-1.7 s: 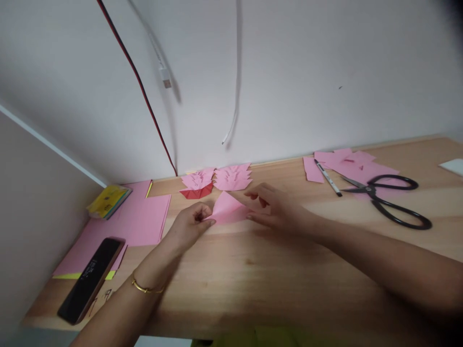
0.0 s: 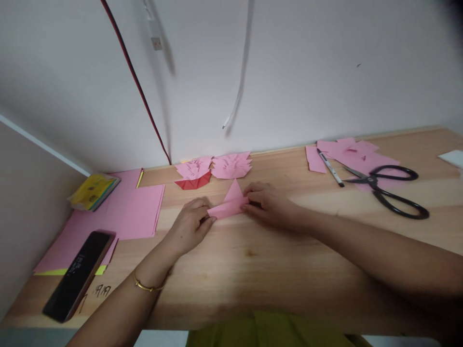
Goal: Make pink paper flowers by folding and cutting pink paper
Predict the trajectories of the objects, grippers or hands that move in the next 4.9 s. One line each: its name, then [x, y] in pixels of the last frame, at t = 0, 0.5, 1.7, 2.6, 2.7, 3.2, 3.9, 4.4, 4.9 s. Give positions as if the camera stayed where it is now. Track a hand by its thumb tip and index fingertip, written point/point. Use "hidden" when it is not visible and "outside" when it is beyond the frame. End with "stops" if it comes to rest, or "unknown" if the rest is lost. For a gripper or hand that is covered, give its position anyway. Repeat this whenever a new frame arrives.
left hand: [215, 216]/[215, 222] [214, 218]/[207, 226] [213, 217]/[206, 225] [214, 218]/[211, 216] [213, 216]/[214, 199] [219, 222]/[235, 214] [217, 225]/[232, 217] [206, 230]/[221, 222] [207, 231]/[221, 222]
right hand: [244, 207]/[249, 209] [241, 205]/[249, 209] [239, 205]/[247, 206] [239, 204]/[246, 204] [239, 204]/[246, 204] [243, 202]/[246, 200] [259, 216]/[250, 219] [260, 214]/[255, 217] [243, 230]/[242, 228]

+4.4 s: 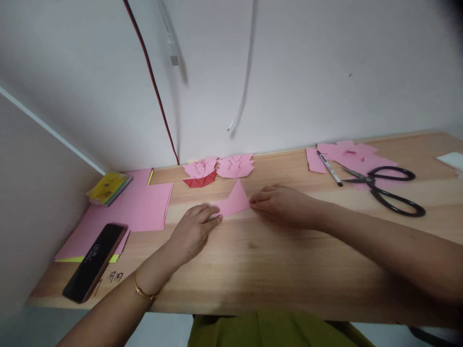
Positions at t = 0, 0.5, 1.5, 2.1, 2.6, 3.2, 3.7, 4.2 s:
folded pink paper piece: [236, 200] [232, 201] [233, 202] [230, 192] [230, 179] [230, 176] [230, 175] [231, 167]
left hand: [212, 225]/[226, 218] [212, 226]/[226, 218] [216, 221]/[222, 219] [220, 181]/[220, 188] [220, 167]/[211, 175] [207, 157]/[203, 168] [219, 167]/[214, 167] [217, 161]/[215, 167]
right hand: [262, 211]/[258, 214] [246, 225]/[245, 224] [255, 208]/[253, 210] [244, 189]/[239, 187] [236, 169]/[240, 178] [241, 165]/[256, 173] [240, 164]/[251, 173] [233, 177]/[240, 183]

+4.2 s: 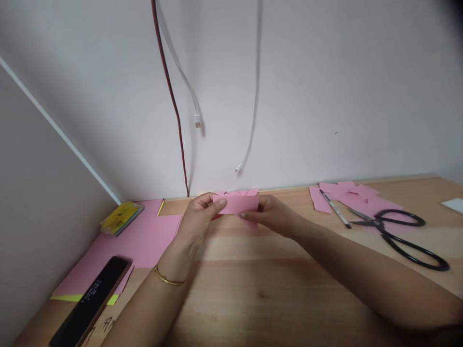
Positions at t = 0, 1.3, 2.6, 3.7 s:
folded pink paper piece: [239, 205] [239, 205] [232, 198] [233, 187]
left hand: [227, 200]/[225, 204] [219, 210]/[220, 211] [210, 189]/[208, 197] [224, 202]/[220, 199]
right hand: [241, 215]/[247, 220] [252, 201]/[254, 202] [252, 196]/[252, 200] [254, 199]/[248, 183]

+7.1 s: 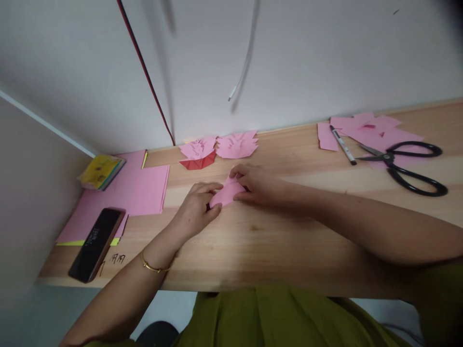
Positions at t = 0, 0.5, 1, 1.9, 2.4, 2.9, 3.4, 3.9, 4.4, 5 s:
left hand: [220, 205]/[218, 207] [218, 205]/[231, 193] [217, 208]/[231, 205] [209, 214]/[223, 210] [217, 210]/[232, 200] [213, 213]/[226, 208] [208, 214]/[221, 211] [215, 208]/[218, 211] [220, 202]/[220, 206] [218, 205]/[220, 208]
right hand: [236, 196]/[246, 197] [236, 196]/[244, 196] [239, 196]/[241, 193] [247, 199]/[234, 202] [259, 197]/[244, 190] [259, 195]/[247, 196] stops

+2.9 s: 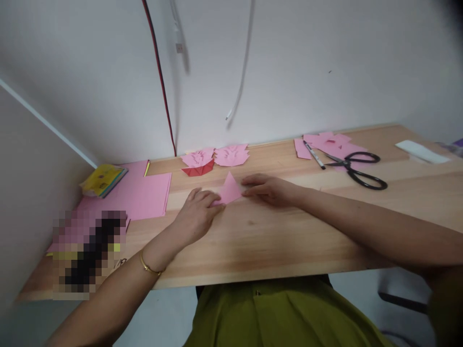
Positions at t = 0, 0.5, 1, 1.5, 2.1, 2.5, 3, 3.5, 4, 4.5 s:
left hand: [214, 212]/[226, 208] [210, 212]/[222, 210] [216, 207]/[219, 210] [220, 202]/[220, 206] [219, 204]/[220, 207] [228, 209]/[233, 203] [228, 207]/[234, 198] [227, 210]/[231, 195] stops

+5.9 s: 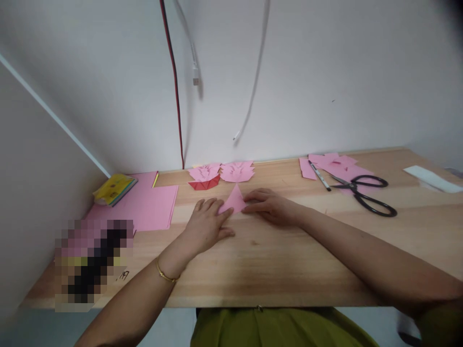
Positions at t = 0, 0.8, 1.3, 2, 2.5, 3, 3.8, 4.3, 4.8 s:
right hand: [257, 211]/[243, 212] [256, 211]/[243, 212] [256, 212]/[243, 212] [256, 211]/[243, 212] [256, 209]/[244, 207] [253, 214]/[242, 209] [254, 213]/[244, 208] [256, 216]/[248, 215] [253, 175]/[248, 163]

